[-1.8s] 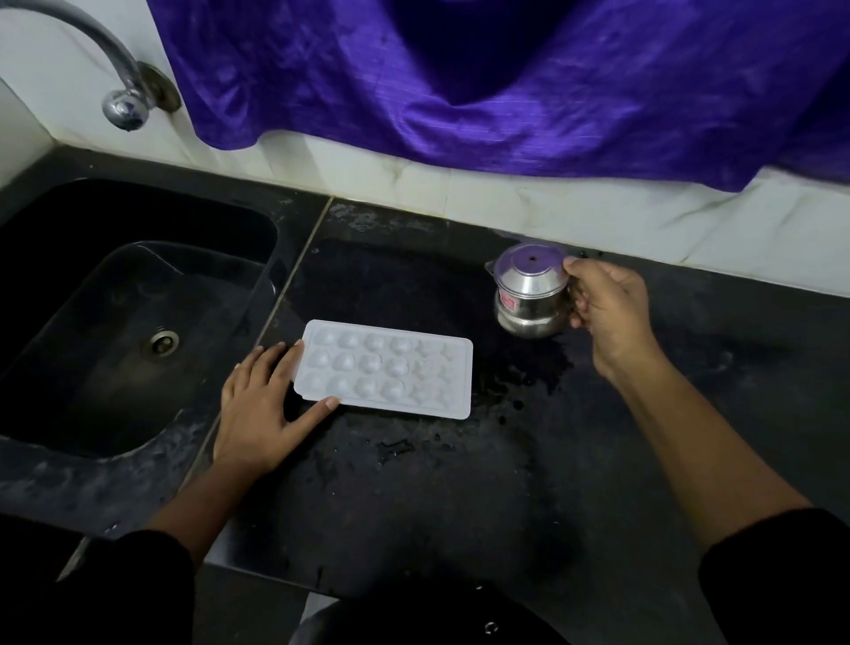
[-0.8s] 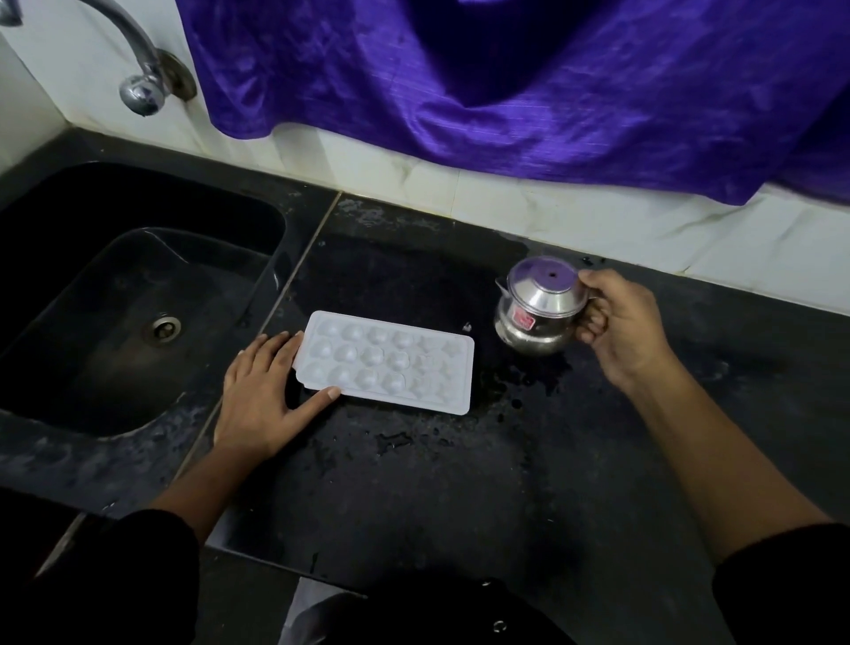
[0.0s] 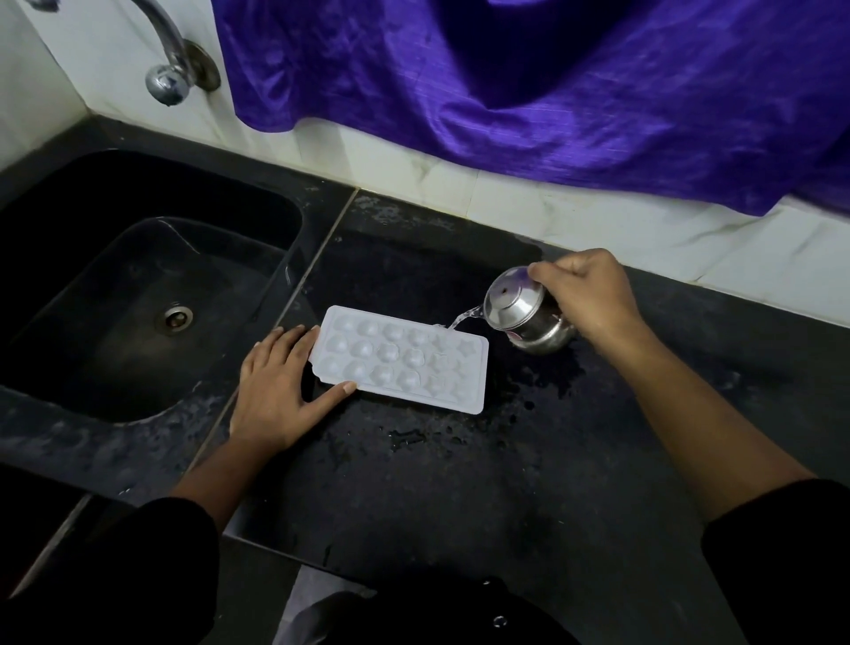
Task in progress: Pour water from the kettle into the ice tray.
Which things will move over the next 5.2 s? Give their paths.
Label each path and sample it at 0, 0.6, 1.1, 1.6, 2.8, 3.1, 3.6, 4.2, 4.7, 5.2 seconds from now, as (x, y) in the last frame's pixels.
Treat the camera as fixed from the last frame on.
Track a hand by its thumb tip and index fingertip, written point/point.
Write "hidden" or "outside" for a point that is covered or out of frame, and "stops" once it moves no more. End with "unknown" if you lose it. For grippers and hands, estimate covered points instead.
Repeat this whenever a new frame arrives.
small steel kettle: (527, 310) (517, 285) (498, 293) (508, 270) (452, 272) (431, 290) (445, 278) (405, 289) (416, 282) (406, 298)
right hand: (530, 265)/(544, 299) (544, 243)/(551, 272) (500, 249)/(518, 282) (544, 232)/(552, 259) (474, 228)/(477, 252) (428, 251)/(455, 278) (458, 230)/(471, 256) (401, 250)/(423, 277) (427, 237)/(439, 258) (406, 254)/(430, 284)

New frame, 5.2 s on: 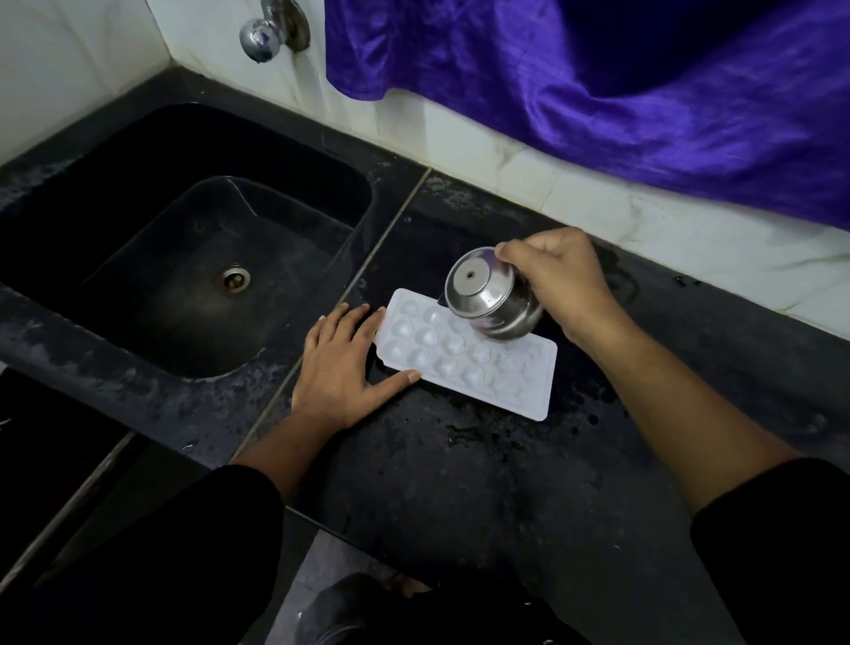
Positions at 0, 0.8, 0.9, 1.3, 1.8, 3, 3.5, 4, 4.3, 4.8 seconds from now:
small steel kettle: (493, 293) (496, 284) (501, 278) (511, 292) (506, 304) (527, 310) (579, 307) (561, 329) (557, 321) (615, 321)
right hand: (500, 245)/(523, 281) (515, 237)/(532, 261) (536, 233)/(546, 259) (516, 248)/(539, 281) (503, 264)/(534, 294) (526, 264)/(554, 295) (615, 268)/(622, 291) (560, 286)/(590, 319) (556, 278)/(584, 310) (656, 285)/(673, 315)

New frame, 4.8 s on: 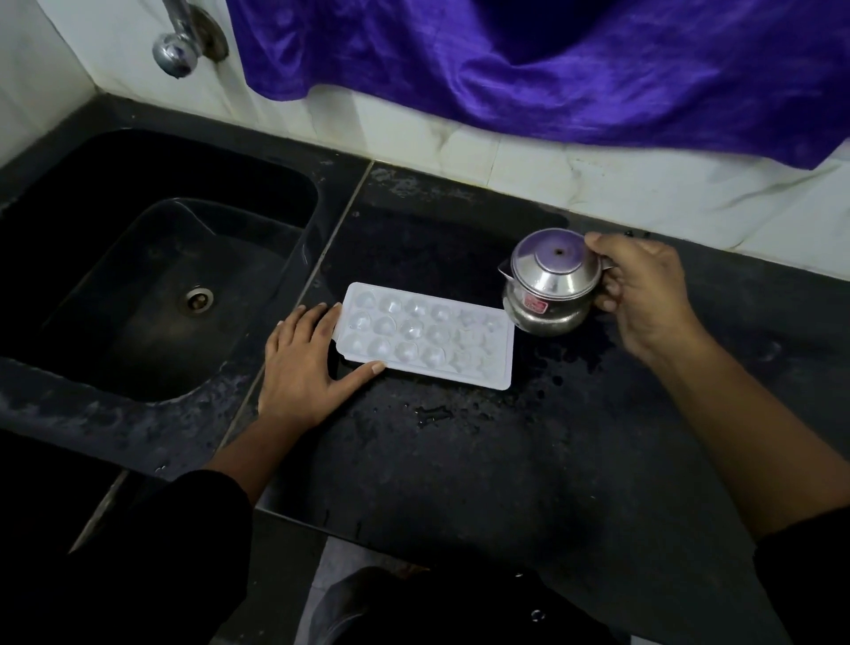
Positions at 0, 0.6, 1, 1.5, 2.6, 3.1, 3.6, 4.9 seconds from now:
small steel kettle: (551, 281) (529, 301) (563, 302) (584, 305) (597, 322) (571, 326) (580, 314) (527, 303)
right hand: (585, 240)/(601, 266) (520, 260)/(555, 288) (577, 255)/(594, 291) (585, 260)/(614, 297) (601, 280)/(642, 320) (569, 284)/(609, 318) (607, 266)/(612, 303) (527, 257)/(566, 292)

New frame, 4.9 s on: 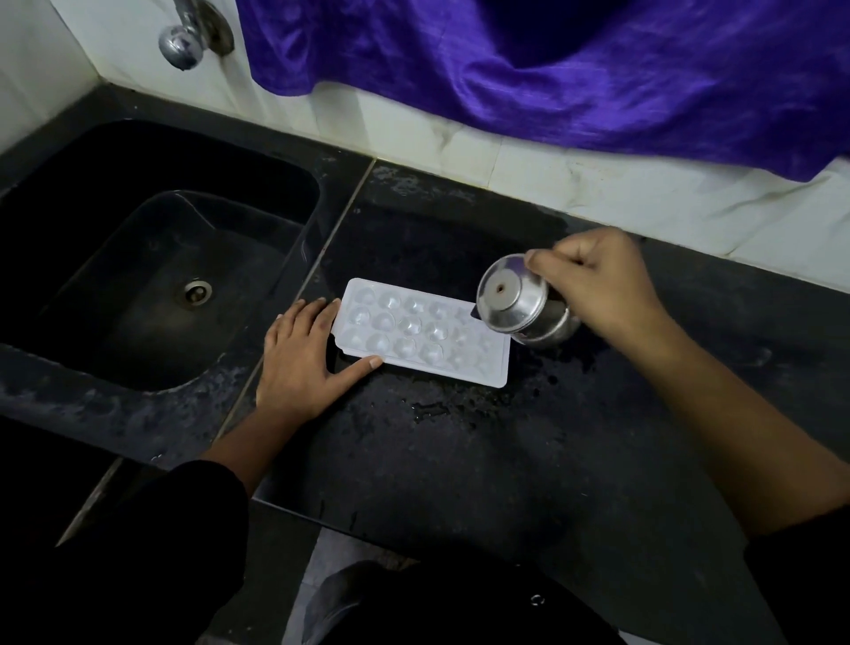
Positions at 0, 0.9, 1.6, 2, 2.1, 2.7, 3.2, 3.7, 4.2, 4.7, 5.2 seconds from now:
small steel kettle: (525, 301) (534, 294) (460, 321) (481, 316) (484, 313) (435, 312) (441, 308) (432, 288) (392, 298) (439, 294) (454, 231)
right hand: (526, 256)/(564, 291) (550, 243)/(563, 283) (442, 277)/(476, 304) (477, 268)/(513, 304) (491, 262)/(514, 299) (411, 284)/(443, 302) (418, 279)/(457, 293) (410, 256)/(454, 274) (359, 274)/(393, 289) (427, 256)/(453, 281) (470, 222)/(467, 243)

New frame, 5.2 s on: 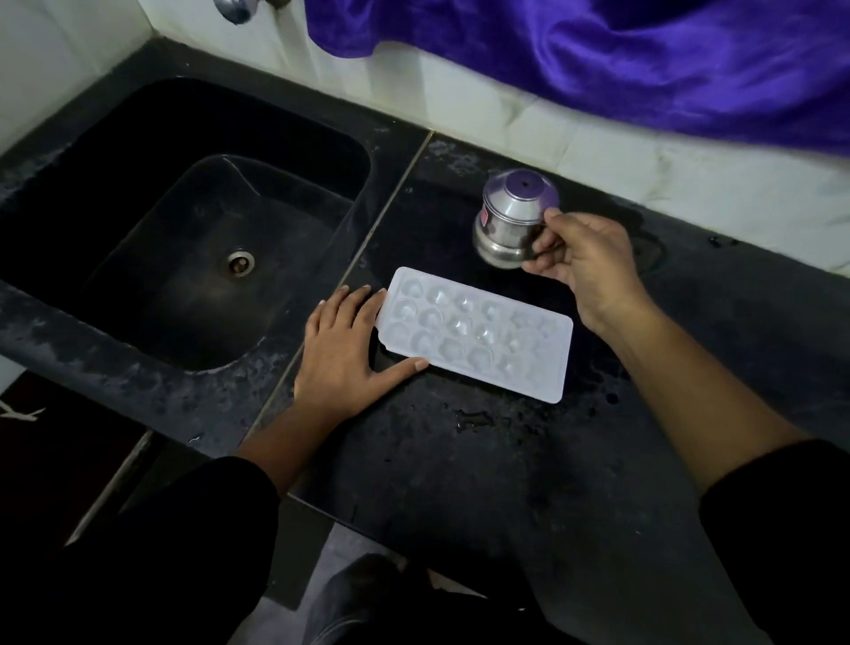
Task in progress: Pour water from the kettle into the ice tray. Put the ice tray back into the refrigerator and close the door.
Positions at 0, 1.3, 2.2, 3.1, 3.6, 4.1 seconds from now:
small steel kettle: (514, 219) (518, 200) (518, 200) (518, 200) hidden hidden
white ice tray: (475, 334) (475, 334) (421, 333) outside outside hidden
left hand: (423, 356)/(379, 293) (422, 357)/(382, 296) (278, 295)/(301, 329) outside outside unknown
right hand: (542, 216)/(536, 241) (600, 329)/(602, 319) (533, 338)/(524, 323) outside outside outside

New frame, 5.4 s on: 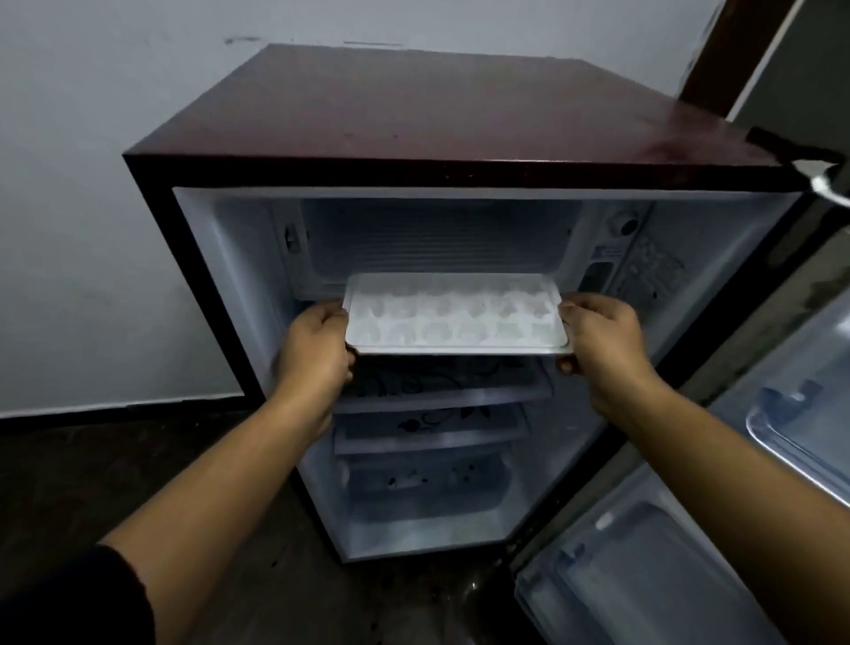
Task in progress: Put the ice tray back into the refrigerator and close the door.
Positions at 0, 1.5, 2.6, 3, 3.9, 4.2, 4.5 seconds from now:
white ice tray: (456, 314) (418, 244) (425, 230) stops
maroon refrigerator door: (737, 465) (737, 465) (737, 465) (737, 465) (698, 478) (679, 469) (673, 478)
left hand: (340, 312)/(360, 301) (406, 322)/(371, 270) (515, 472)/(451, 360) outside/(784, 531) unknown
right hand: (562, 307)/(543, 307) (488, 301)/(513, 259) (551, 460)/(600, 400) outside unknown

